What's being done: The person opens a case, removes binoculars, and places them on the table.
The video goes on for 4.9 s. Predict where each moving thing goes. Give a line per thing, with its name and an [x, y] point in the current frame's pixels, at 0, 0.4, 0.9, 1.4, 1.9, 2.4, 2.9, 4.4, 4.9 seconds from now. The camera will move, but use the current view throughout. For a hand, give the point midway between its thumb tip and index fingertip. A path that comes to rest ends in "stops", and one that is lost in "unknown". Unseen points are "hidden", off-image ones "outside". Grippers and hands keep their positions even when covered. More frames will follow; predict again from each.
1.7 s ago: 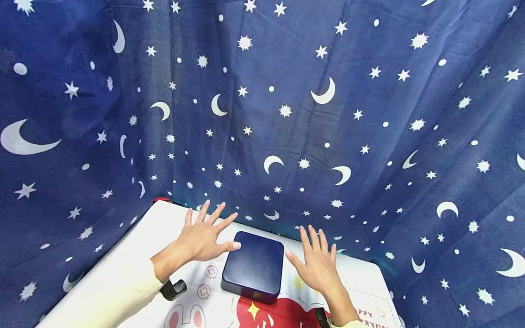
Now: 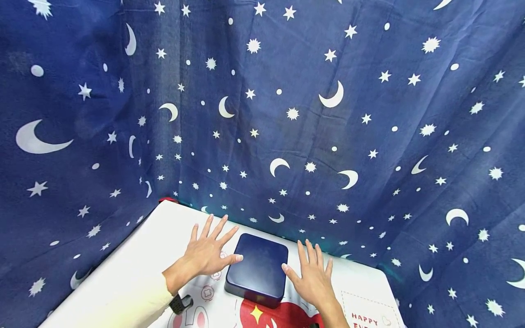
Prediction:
left hand: [239, 242] [238, 243] [241, 246] [238, 250] [235, 255] [235, 261] [237, 267] [239, 259] [236, 252]

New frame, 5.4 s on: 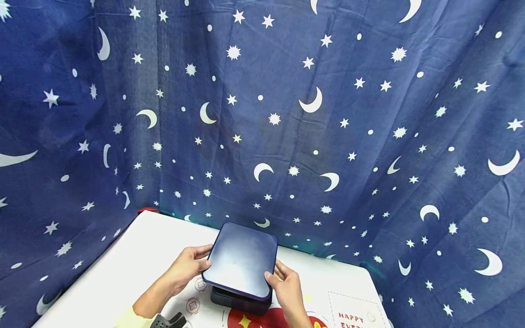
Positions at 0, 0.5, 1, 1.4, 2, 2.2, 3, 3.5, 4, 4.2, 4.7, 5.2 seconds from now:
dark blue square lid: [241, 260] [230, 258] [217, 258] [207, 260] [195, 258] [192, 258] [181, 259] [174, 260] [170, 261] [169, 261] [166, 263] [165, 265]
left hand: [212, 257] [201, 256] [189, 255] [177, 257] [165, 256] [162, 256] [149, 258] [143, 259] [140, 261] [139, 261] [137, 262] [137, 266]
right hand: [271, 267] [259, 267] [249, 267] [238, 269] [228, 268] [224, 268] [212, 268] [204, 267] [198, 269] [197, 269] [196, 270] [191, 272]

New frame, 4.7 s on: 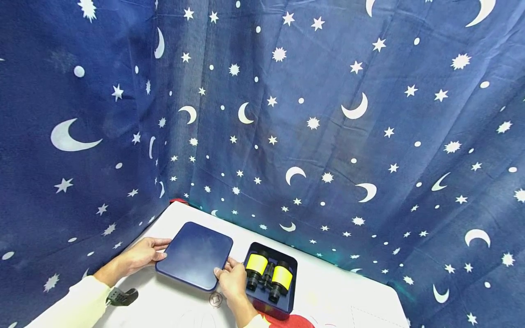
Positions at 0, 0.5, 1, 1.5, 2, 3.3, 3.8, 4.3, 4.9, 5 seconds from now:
left hand: [169, 251] [168, 254] [166, 255] [166, 255] [163, 256] [234, 268] [242, 277] stops
right hand: [222, 266] [217, 267] [217, 268] [216, 268] [216, 272] [277, 274] [271, 275] [267, 276] stops

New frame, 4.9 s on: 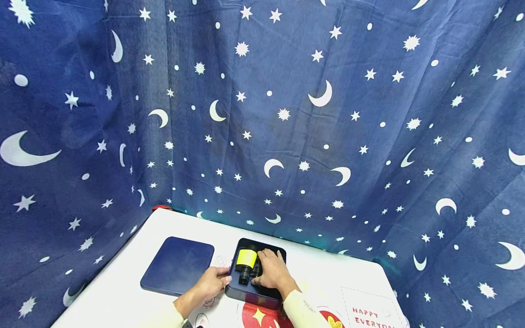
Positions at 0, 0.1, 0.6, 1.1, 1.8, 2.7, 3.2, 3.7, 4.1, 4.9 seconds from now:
yellow and black binoculars: [258, 263] [258, 263] [258, 259] [260, 255] [270, 253] [291, 257] [299, 259] [309, 260] [318, 264] [328, 267]
right hand: [256, 269] [256, 269] [256, 266] [258, 261] [269, 258] [291, 261] [299, 264] [310, 265] [319, 269] [328, 271]

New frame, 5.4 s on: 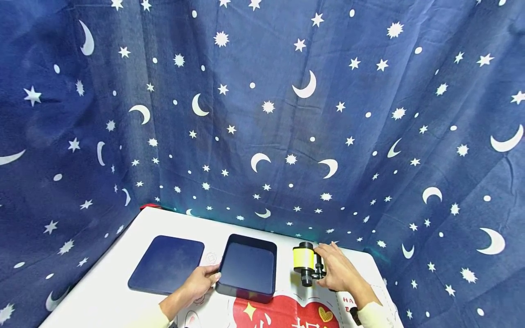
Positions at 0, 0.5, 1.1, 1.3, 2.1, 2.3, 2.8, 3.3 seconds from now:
yellow and black binoculars: [317, 263] [317, 267] [314, 272] [314, 273] [312, 278] stops
right hand: [318, 268] [317, 273] [315, 277] [314, 278] [313, 284] [311, 285] stops

